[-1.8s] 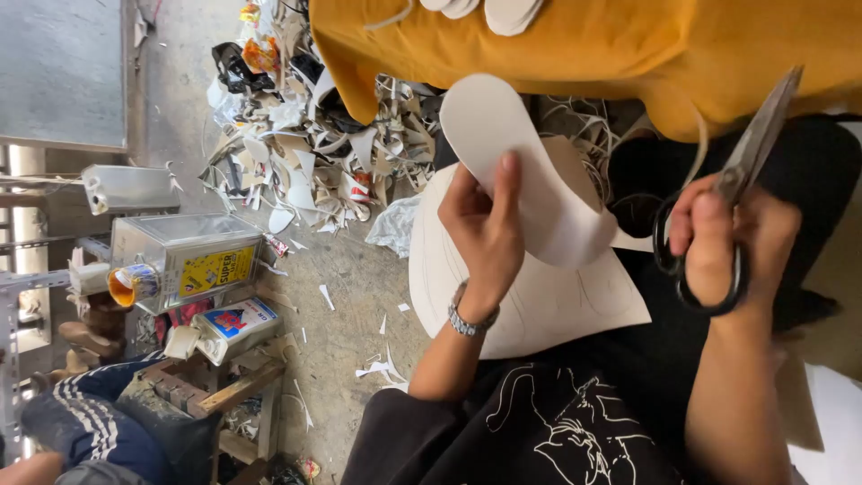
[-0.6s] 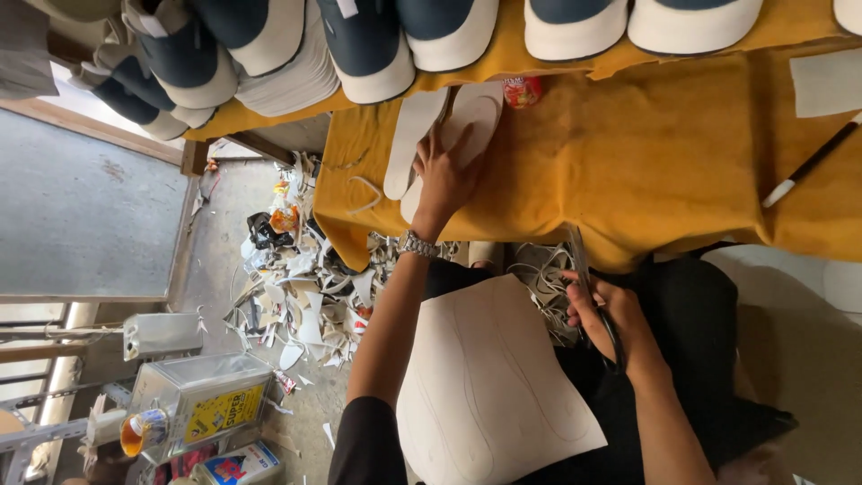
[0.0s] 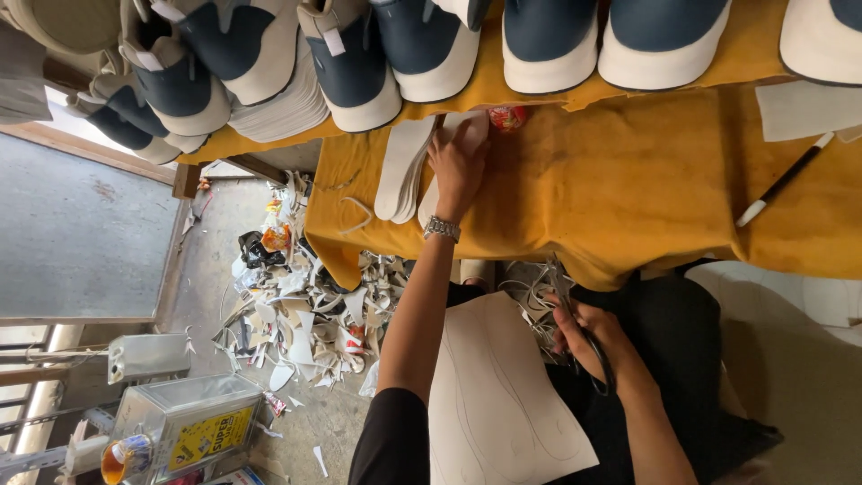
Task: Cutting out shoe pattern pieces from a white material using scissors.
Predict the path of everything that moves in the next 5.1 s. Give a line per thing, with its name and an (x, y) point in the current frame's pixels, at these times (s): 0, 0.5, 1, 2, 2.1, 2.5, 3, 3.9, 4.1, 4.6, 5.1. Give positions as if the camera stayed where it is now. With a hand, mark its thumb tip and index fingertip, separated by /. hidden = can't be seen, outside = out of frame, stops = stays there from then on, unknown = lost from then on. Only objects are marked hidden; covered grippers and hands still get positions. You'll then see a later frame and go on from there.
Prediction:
black-handled scissors: (576, 330) (551, 329) (540, 365) (572, 373) (589, 397) outside outside outside outside outside (559, 483)
white cut-out insole: (455, 151) (461, 152) (425, 207) (425, 207) hidden hidden hidden hidden hidden hidden hidden
large white sheet with traced outlines: (498, 393) (498, 393) (498, 393) (498, 393) (498, 393) (456, 374) (457, 376) (448, 381) (448, 383) (454, 384) (456, 385)
left hand: (489, 142)/(467, 121) (489, 162)/(456, 131) (571, 471)/(520, 351) outside outside (517, 453)/(520, 459) (518, 440)/(535, 461) (515, 440)/outside (514, 442)/outside (505, 438)/(524, 428) (519, 441)/(516, 426)
right hand: (546, 301)/(542, 333) (525, 332)/(525, 321) (514, 371)/(509, 352) (570, 398)/(555, 373) (594, 422)/(576, 403) outside outside outside outside outside outside

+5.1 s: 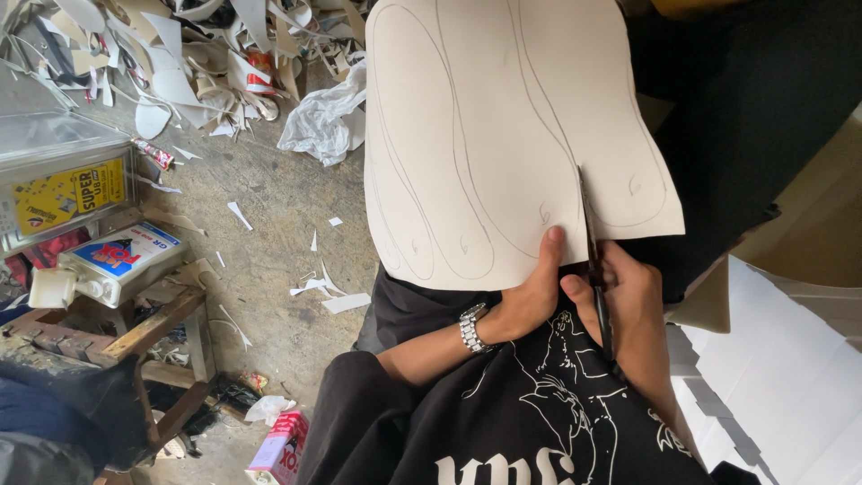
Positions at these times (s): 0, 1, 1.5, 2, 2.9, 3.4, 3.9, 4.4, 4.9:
black-handled scissors: (594, 263) (596, 250) (592, 243) (581, 234) (565, 218) (568, 208) (565, 200) (556, 181) (558, 160)
large white sheet with traced outlines: (509, 141) (500, 152) (505, 154) (495, 160) (502, 162) (503, 141) (498, 136) stops
left hand: (572, 222)/(544, 198) (555, 250)/(552, 218) (575, 285)/(561, 252) (553, 272)/(562, 253) (571, 335)/(569, 323) (530, 37)/(473, 45) (518, 26)/(496, 42) stops
right hand: (558, 273)/(585, 280) (546, 261)/(583, 268) (546, 263)/(576, 249) (541, 254)/(568, 247) (531, 219)/(552, 228) (538, 216)/(542, 214) (530, 215)/(558, 231) (528, 194)/(541, 207) (526, 167)/(545, 190)

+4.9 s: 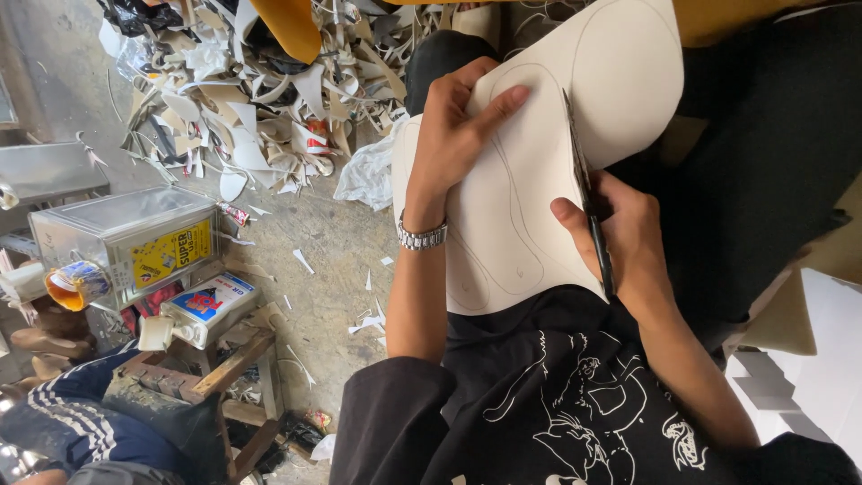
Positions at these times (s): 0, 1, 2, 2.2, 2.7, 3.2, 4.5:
black-handled scissors: (586, 191) (588, 145) (728, 240) (681, 234) (666, 305) (666, 295) (672, 297)
large white sheet with traced outlines: (523, 172) (506, 196) (455, 217) stops
white piece with one insole outline: hidden (629, 48) (634, 248) (589, 227) (562, 254) (561, 242) (580, 284)
left hand: (526, 87)/(513, 104) (530, 69)/(519, 56) (646, 221)/(636, 190) (616, 251)/(594, 256) (576, 272)/(547, 292) (575, 256)/(549, 282) (594, 286)/(550, 314)
right hand: (555, 200)/(578, 219) (546, 156)/(577, 161) (662, 252)/(670, 210) (624, 251)/(637, 240) (625, 335)/(637, 308) (616, 324)/(662, 322) (624, 346)/(660, 300)

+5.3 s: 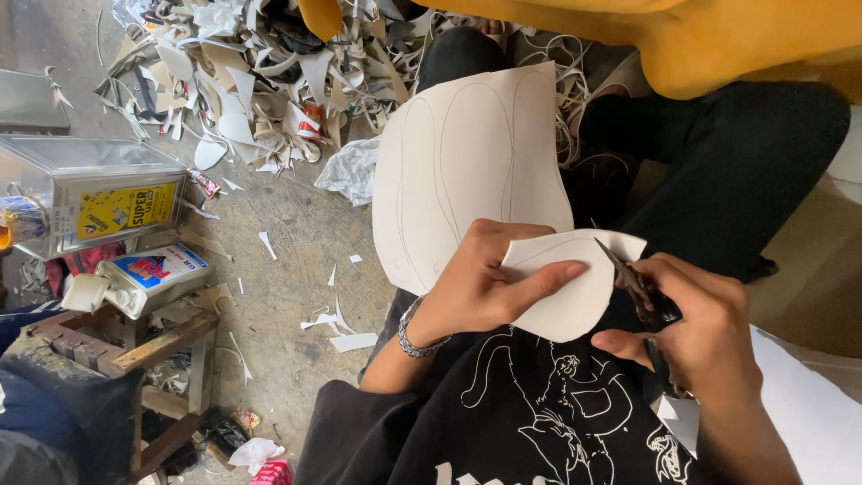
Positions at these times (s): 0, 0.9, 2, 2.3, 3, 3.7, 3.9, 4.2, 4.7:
black-handled scissors: (640, 296) (675, 277) (647, 293) (649, 302) (645, 302) (639, 300) (642, 301) (638, 297) (647, 295)
white piece with one insole outline: (566, 280) (558, 271) (531, 225) (524, 237) (508, 228) (516, 209) (497, 196) (509, 200) (519, 201)
left hand: (581, 270)/(550, 289) (460, 229)/(545, 239) (600, 236)/(620, 270) (606, 256)/(606, 293) (588, 264)/(587, 290) (559, 235)/(538, 227) (537, 242)/(556, 233) (537, 246)/(556, 237) (565, 264)/(567, 250)
right hand: (590, 337)/(631, 295) (619, 313)/(703, 298) (588, 310)/(618, 265) (593, 330)/(630, 277) (587, 331)/(631, 292) (582, 325)/(628, 297) (592, 336)/(624, 282) (587, 331)/(627, 294) (592, 328)/(666, 311)

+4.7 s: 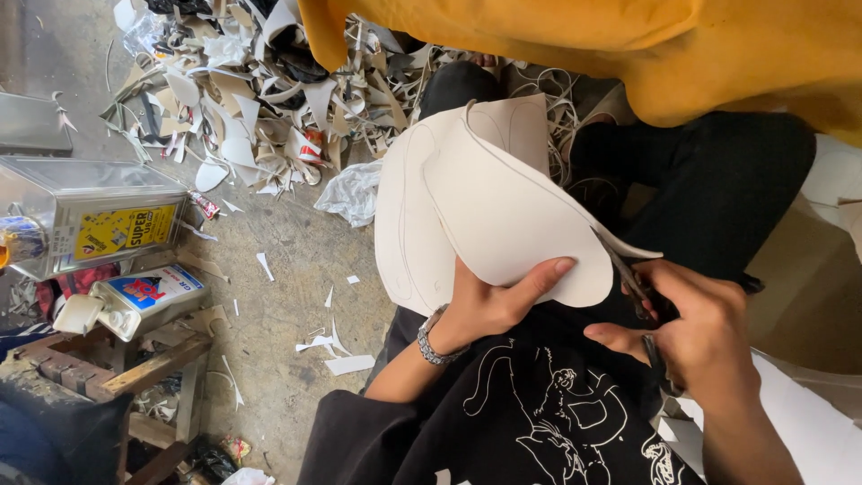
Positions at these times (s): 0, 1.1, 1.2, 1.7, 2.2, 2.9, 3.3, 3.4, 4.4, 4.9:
white piece with one insole outline: (515, 213) (530, 214) (536, 216) (516, 208) (508, 198) (493, 176) (511, 191) (511, 192) (517, 191) (511, 186)
left hand: (559, 271)/(561, 258) (583, 283)/(586, 240) (566, 280)/(566, 233) (564, 251)/(528, 283) (567, 253)/(535, 283) (570, 248)/(523, 294) (571, 247)/(522, 290) (571, 246)/(524, 285) (568, 242)/(508, 290) (561, 233)/(512, 278)
right hand: (586, 332)/(656, 315) (598, 331)/(641, 292) (595, 337)/(648, 298) (594, 336)/(640, 299) (597, 343)/(634, 286) (591, 344)/(621, 284) (588, 334)/(646, 308) (586, 326)/(653, 312) (590, 344)/(625, 299) (592, 353)/(619, 290)

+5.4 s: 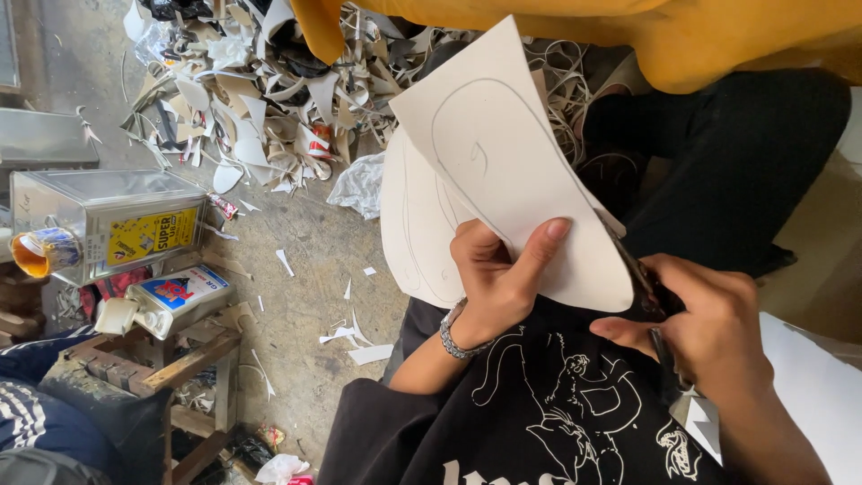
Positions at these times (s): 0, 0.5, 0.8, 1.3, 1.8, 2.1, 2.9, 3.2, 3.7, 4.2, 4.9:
black-handled scissors: (651, 299) (647, 294) (649, 290) (649, 287) (643, 288) (636, 283) (632, 298) (631, 296) (631, 291) (633, 281) (638, 274)
white piece with one insole outline: (512, 175) (515, 175) (526, 182) (544, 186) (552, 190) (549, 202) (528, 189) (534, 193) (544, 199) (549, 199) (562, 207)
left hand: (560, 222)/(504, 270) (565, 224)/(513, 273) (577, 235)/(518, 279) (593, 245)/(532, 289) (579, 224)/(522, 274) (580, 227)/(534, 278) (557, 207)/(521, 257) (560, 209)/(521, 262) (573, 219)/(534, 269) (582, 230)/(536, 279) (590, 243)/(546, 286)
right hand: (589, 330)/(636, 286) (591, 330)/(632, 277) (593, 332)/(633, 277) (598, 330)/(636, 269) (593, 326)/(622, 260) (592, 327)/(624, 263) (589, 336)/(612, 278) (586, 331)/(618, 292) (585, 334)/(620, 282) (585, 329)/(625, 284) (590, 325)/(636, 283)

